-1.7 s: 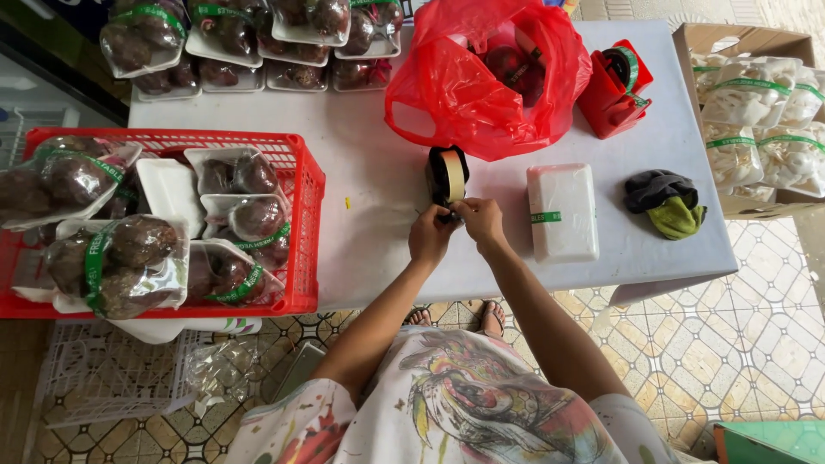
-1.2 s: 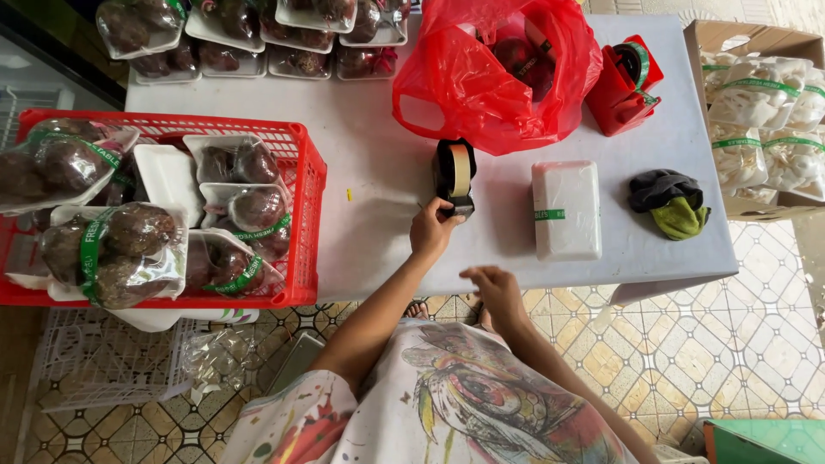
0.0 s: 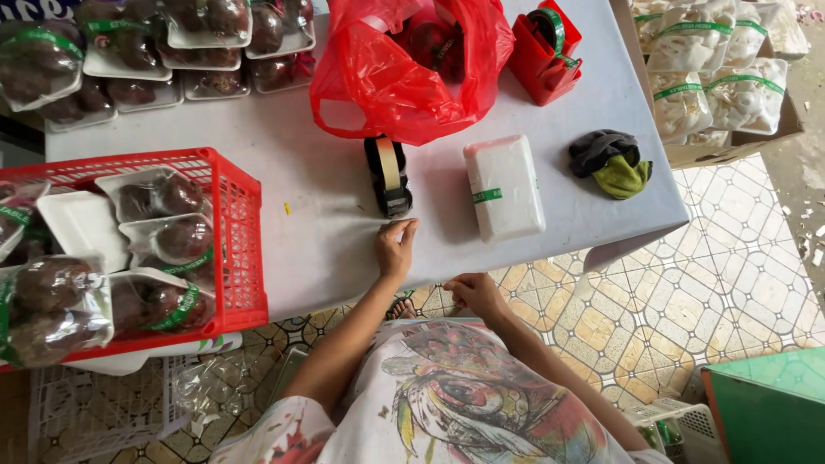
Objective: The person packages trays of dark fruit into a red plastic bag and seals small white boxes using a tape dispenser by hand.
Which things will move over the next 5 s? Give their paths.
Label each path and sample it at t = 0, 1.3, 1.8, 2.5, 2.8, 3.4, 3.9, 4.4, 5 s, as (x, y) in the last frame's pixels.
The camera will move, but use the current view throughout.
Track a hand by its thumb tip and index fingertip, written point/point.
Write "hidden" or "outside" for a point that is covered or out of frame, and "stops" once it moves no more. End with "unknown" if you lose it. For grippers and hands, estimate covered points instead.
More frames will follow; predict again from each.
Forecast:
left hand: (417, 222)/(417, 219) (518, 142)/(509, 138) (511, 138)/(501, 139) (500, 140)/(495, 142) (496, 139)/(492, 142) (487, 136)/(484, 137) (451, 140)/(454, 132) (497, 183)/(456, 182) (476, 168)/(527, 160)
right hand: (450, 284)/(446, 288) (534, 219)/(541, 234) (546, 225)/(550, 227) (505, 255)/(522, 209) (538, 280)/(545, 241) (507, 197)/(534, 164) (541, 227)/(560, 196) (518, 176)/(508, 180) (546, 125)/(509, 125)

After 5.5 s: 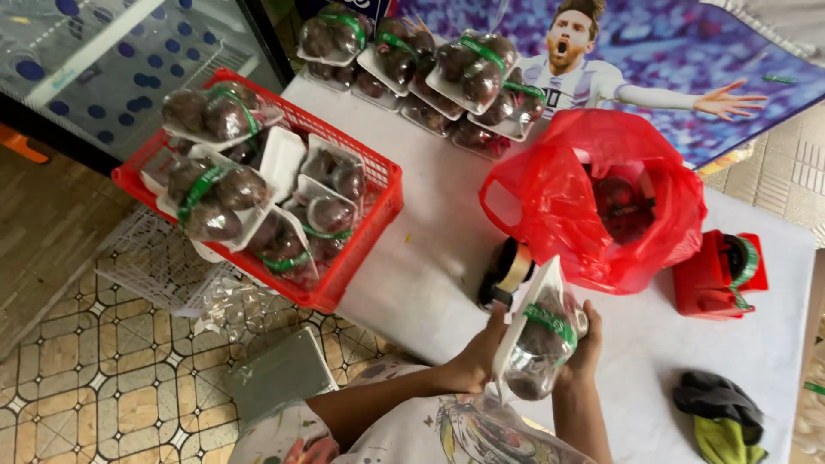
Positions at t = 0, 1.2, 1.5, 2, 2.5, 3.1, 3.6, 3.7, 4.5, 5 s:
wrapped white tray of dark fruit: (541, 331) (397, 8) (407, 23) (409, 39) stops
left hand: (500, 304)/(517, 355) (335, 9)/(359, 33) (348, 18)/(375, 50) (352, 19)/(365, 44) (527, 144)/(543, 112) (498, 181)/(488, 154) (478, 143)/(467, 114) (472, 143)/(455, 117) (441, 115)/(411, 102) (423, 112)/(390, 95)
right hand: (586, 301)/(562, 298) (579, 279)/(575, 273) (571, 282)/(567, 271) (564, 290)/(557, 278) (552, 293)/(546, 282) (567, 323)/(562, 310) (555, 312)/(550, 303) stops

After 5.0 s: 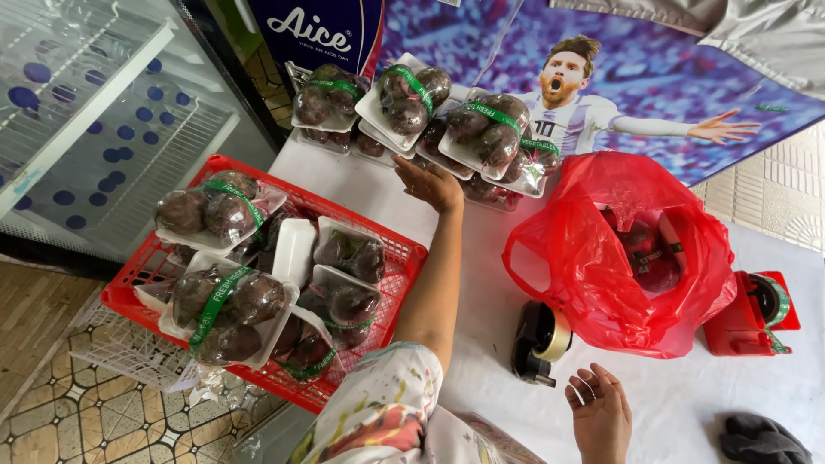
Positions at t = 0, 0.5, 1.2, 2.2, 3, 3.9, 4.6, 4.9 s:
wrapped white tray of dark fruit: hidden hidden hidden hidden hidden (596, 209) (654, 245) (754, 324)
green and grey cloth: (766, 441) (766, 441) (766, 441) (766, 441) (766, 441) (766, 441) (766, 441) (807, 457)
red plastic bag: (625, 253) (625, 253) (625, 253) (610, 250) (616, 242) (642, 250) (742, 291) (742, 291)
left hand: (428, 172)/(393, 158) (426, 180)/(388, 176) (364, 152)/(317, 153) (615, 191)/(605, 185) (620, 206)/(618, 178) (632, 188)/(606, 179) (681, 214)/(644, 221) (736, 302)/(742, 307)
right hand: (601, 379)/(592, 368) (615, 383)/(608, 374) (605, 390)/(598, 382) outside (759, 443)/(741, 433) (747, 427)/(729, 419) (756, 458)/(813, 444) outside

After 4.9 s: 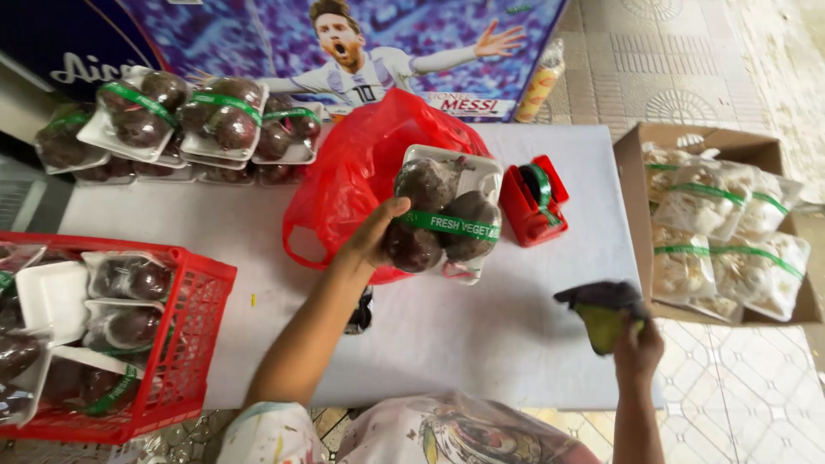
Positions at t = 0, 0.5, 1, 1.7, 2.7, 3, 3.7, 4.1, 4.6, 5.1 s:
wrapped white tray of dark fruit: (445, 215) (495, 241) (493, 241) (509, 227) (492, 256) (487, 215) (488, 224) (491, 207) (510, 216) (497, 227)
green and grey cloth: (603, 313) (537, 250) (535, 250) (562, 221) (514, 233) (547, 236) (544, 234) (541, 252) (531, 258) (544, 259)
left hand: (410, 202)/(442, 203) (524, 248)/(508, 210) (511, 250)/(492, 209) (518, 238)/(481, 203) (466, 194)/(510, 206) (451, 192)/(488, 190) (455, 199)/(469, 183) (460, 199)/(458, 179) (486, 194)/(484, 178) (473, 197)/(487, 190)
right hand: (630, 313)/(628, 314) (483, 268)/(481, 237) (475, 263)/(493, 217) (586, 206)/(574, 194) (522, 224)/(518, 183) (536, 237)/(535, 212) (552, 243)/(550, 223) (537, 252)/(547, 230) (534, 277)/(545, 262) (555, 245)/(560, 221)

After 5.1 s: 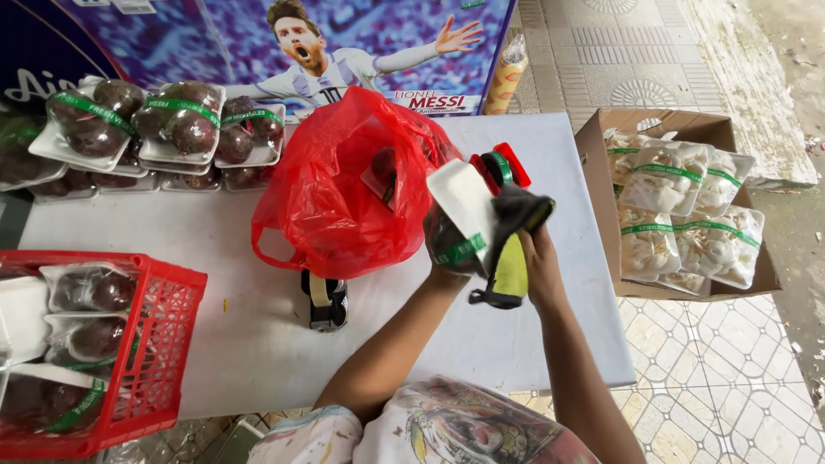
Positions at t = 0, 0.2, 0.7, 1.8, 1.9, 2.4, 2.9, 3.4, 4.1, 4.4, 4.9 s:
wrapped white tray of dark fruit: (462, 217) (455, 209) (469, 248) (440, 301) stops
green and grey cloth: (512, 245) (522, 294) (561, 312) stops
black tape dispenser: (324, 299) (324, 299) (324, 299) (324, 299) (324, 299) (323, 298) (336, 305) (333, 305) (333, 313) stops
left hand: (435, 188)/(450, 181) (428, 190)/(448, 186) (434, 212)/(458, 219) (392, 344)/(392, 329) (369, 350)/(364, 344) (326, 338)/(311, 324) (334, 345)/(334, 333) (334, 348)/(324, 349) (332, 353)/(333, 352) (333, 354)/(330, 355) (402, 325)/(401, 319)
right hand: (519, 229)/(523, 206) (527, 268)/(537, 268) (503, 254)/(483, 247) (399, 313)/(402, 311) (361, 310)/(365, 315) (322, 319)/(330, 316) (330, 356)/(330, 362) (308, 446)/(315, 450) (334, 430)/(333, 435) (348, 424)/(346, 431) (422, 394)/(419, 404)

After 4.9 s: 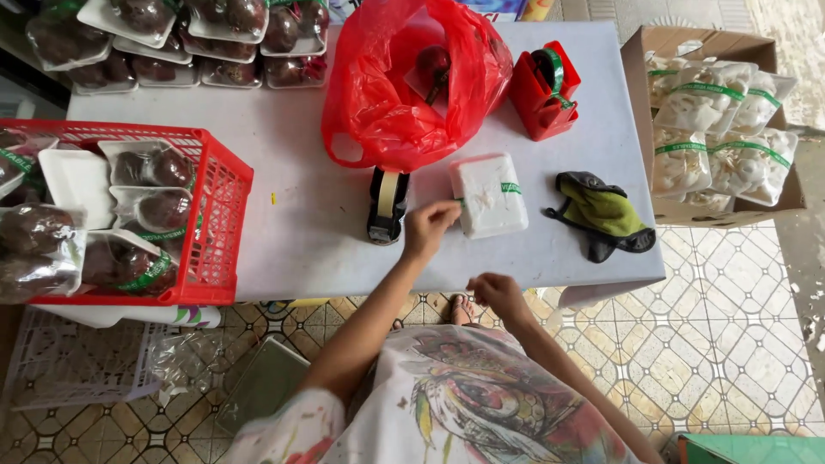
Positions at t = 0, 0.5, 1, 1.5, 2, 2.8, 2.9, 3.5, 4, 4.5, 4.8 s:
left hand: (460, 210)/(459, 205) (474, 159)/(471, 158) (469, 159)/(463, 160) (473, 165)/(457, 160) (485, 212)/(448, 179) (442, 277)/(435, 271) (412, 272)/(401, 268) (386, 234)/(384, 222) (387, 232)/(378, 222) (390, 229)/(396, 238) (397, 238)/(397, 237)
right hand: (473, 281)/(469, 291) (484, 229)/(477, 238) (484, 230)/(482, 251) (483, 237)/(481, 247) (485, 237)/(482, 243) (438, 245)/(434, 231) (404, 228)/(407, 227) (388, 220)/(385, 226) (377, 306)/(378, 313) (369, 309)/(371, 317) (379, 307)/(379, 316)

